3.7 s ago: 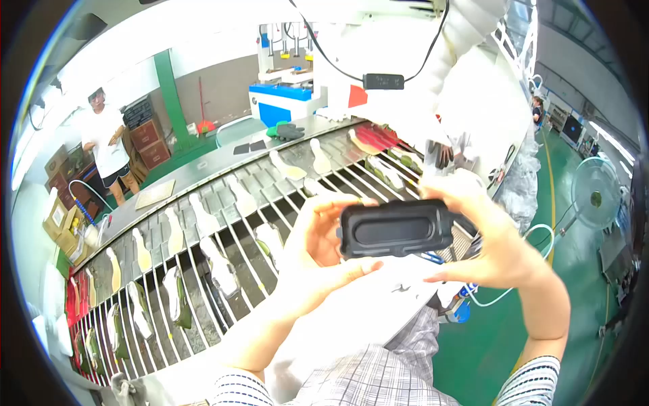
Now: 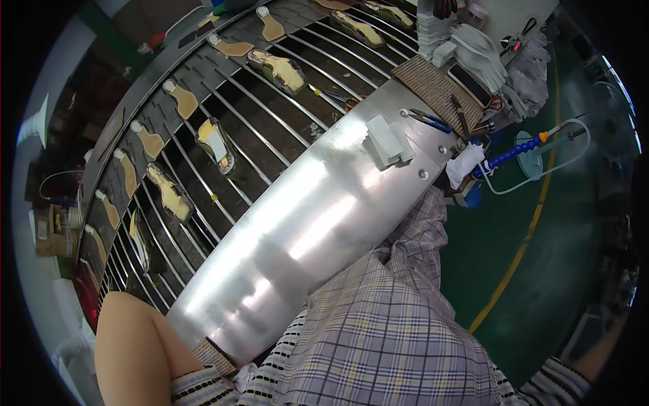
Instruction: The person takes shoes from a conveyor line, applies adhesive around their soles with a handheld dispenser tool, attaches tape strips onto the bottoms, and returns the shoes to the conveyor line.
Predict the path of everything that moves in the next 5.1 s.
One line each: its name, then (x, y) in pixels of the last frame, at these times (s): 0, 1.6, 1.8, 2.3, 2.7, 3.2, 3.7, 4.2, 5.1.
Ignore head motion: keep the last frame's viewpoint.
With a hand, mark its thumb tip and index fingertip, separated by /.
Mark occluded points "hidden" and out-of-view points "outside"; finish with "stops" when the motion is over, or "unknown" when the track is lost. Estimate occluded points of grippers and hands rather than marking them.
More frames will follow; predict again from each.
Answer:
small stack of pale tape strips: (402, 142) (402, 142) (402, 142) (402, 142) (402, 142) (402, 142) (402, 142) (402, 142) (569, 330)

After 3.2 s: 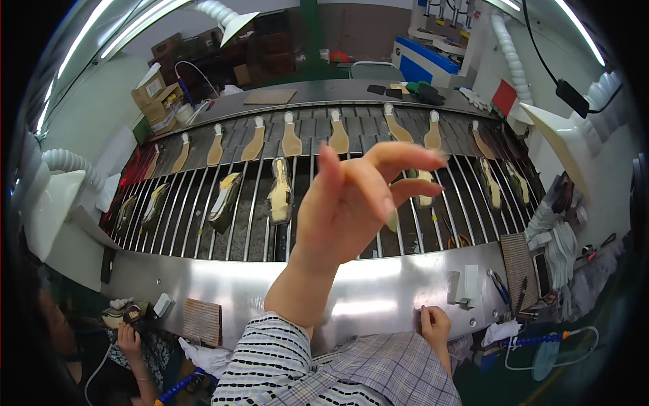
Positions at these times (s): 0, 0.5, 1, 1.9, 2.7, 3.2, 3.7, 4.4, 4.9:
small stack of pale tape strips: (472, 284) (472, 284) (472, 284) (466, 368) hidden hidden hidden hidden hidden
right hand: (423, 310)/(424, 314) (426, 313)/(426, 311) (428, 355)/(429, 357) (471, 369)/(470, 370) outside outside outside outside outside

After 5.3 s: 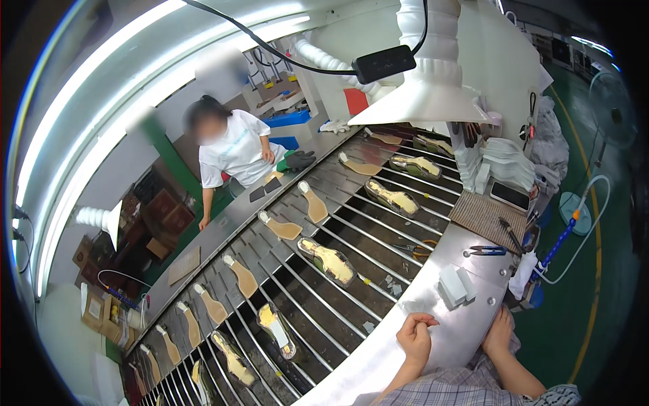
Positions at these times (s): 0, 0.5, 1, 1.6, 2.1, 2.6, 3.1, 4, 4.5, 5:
black adhesive dispenser brush: (511, 233) (511, 233) (511, 233) (511, 233) (511, 233) (523, 245) (522, 236) (517, 269) stops
small stack of pale tape strips: (467, 284) (467, 284) (467, 284) (481, 292) stops
left hand: (421, 321)/(430, 317) (416, 318)/(429, 311) (428, 322)/(423, 306) (434, 325)/(433, 311) (441, 325)/(441, 314) (448, 325)/(454, 325) (431, 324)/(430, 317) (439, 323)/(437, 311) stops
right hand: (481, 332)/(501, 305) (486, 336)/(506, 311) (486, 301)/(492, 299) (483, 301)/(491, 289) (503, 271)/(498, 276) (532, 253)/(522, 243) (531, 244)/(524, 241) (509, 267)/(505, 264) (512, 262)/(507, 266) (515, 260)/(506, 265)

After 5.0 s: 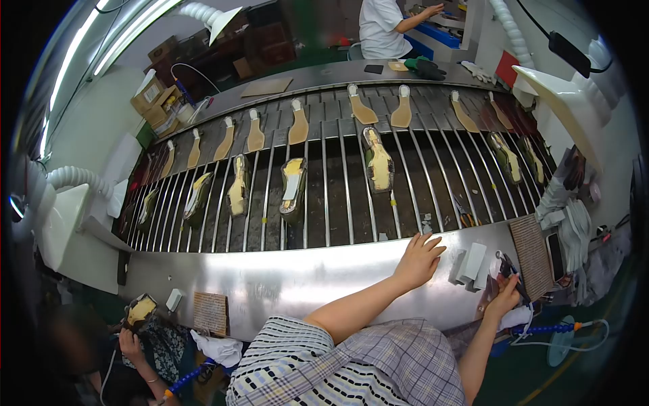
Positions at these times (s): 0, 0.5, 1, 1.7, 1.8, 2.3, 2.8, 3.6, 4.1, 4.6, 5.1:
black adhesive dispenser brush: (515, 281) (519, 293) (521, 301) (522, 307) (519, 306) (517, 306) (518, 307) (517, 311) (513, 312) stops
left hand: (437, 259)/(443, 247) (436, 266)/(443, 257) (433, 268)/(440, 260) unknown
right hand: (517, 275)/(508, 274) (514, 283)/(503, 282) (515, 286)/(505, 283) (518, 290)/(508, 290) (516, 292)/(507, 290) (516, 294)/(507, 293) (518, 296)/(508, 295) (518, 302)/(509, 301) (510, 300)/(509, 295) (513, 303)/(505, 296) (508, 305)/(509, 302)

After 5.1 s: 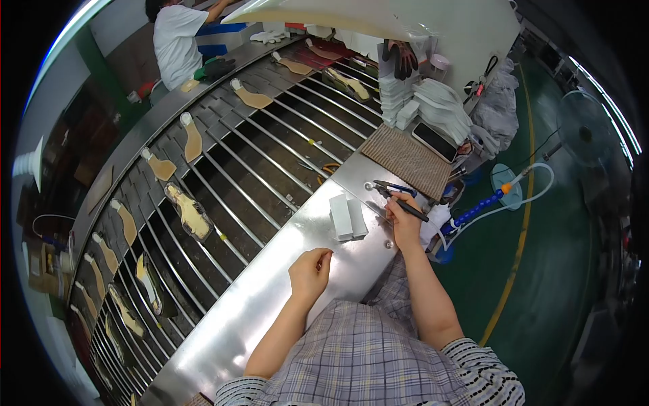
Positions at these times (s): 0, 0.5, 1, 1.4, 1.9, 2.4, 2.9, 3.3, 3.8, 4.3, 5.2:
black adhesive dispenser brush: (404, 205) (403, 205) (401, 210) (402, 209) (401, 214) (402, 220) (404, 224) (405, 228) (408, 229) (412, 235) (386, 307)
olive green shoe: hidden hidden hidden hidden hidden (221, 181) (221, 181) (221, 181) (248, 214) (232, 206) (335, 320)
right hand: (391, 200)/(392, 196) (391, 200)/(389, 199) (387, 206)/(385, 205) (387, 207)/(385, 205) (387, 211)/(386, 210) (389, 217)/(387, 217) (390, 222)/(388, 221) (392, 225)/(390, 225) (396, 225)/(393, 225) (399, 233)/(398, 230) (360, 310)/(369, 298)

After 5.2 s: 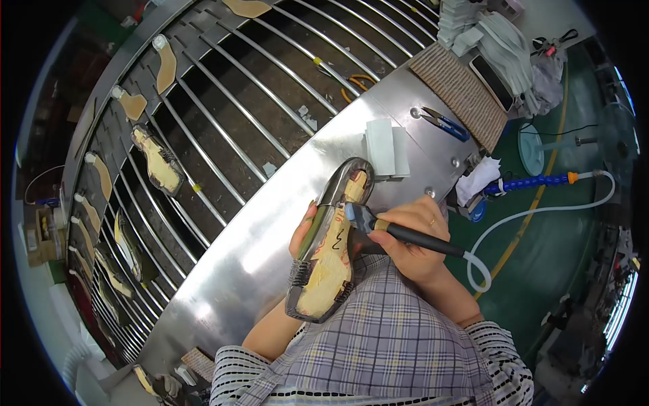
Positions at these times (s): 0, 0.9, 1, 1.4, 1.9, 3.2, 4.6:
black adhesive dispenser brush: (409, 234) (422, 204) (423, 209) (425, 226) (428, 232) (429, 270) (466, 273)
olive green shoe: (331, 242) (348, 236) (350, 238) (354, 240) (360, 240) (370, 241) (407, 244)
left hand: (316, 224)/(328, 207) (368, 247)/(323, 225) (370, 247)/(325, 227) (372, 247)/(331, 229) (375, 247)/(335, 230) (384, 246)/(350, 225) (404, 235)/(387, 200)
right hand: (370, 234)/(386, 217) (393, 201)/(403, 187) (394, 207)/(403, 193) (393, 227)/(401, 212) (396, 237)/(401, 224) (396, 270)/(406, 255) (430, 285)/(445, 268)

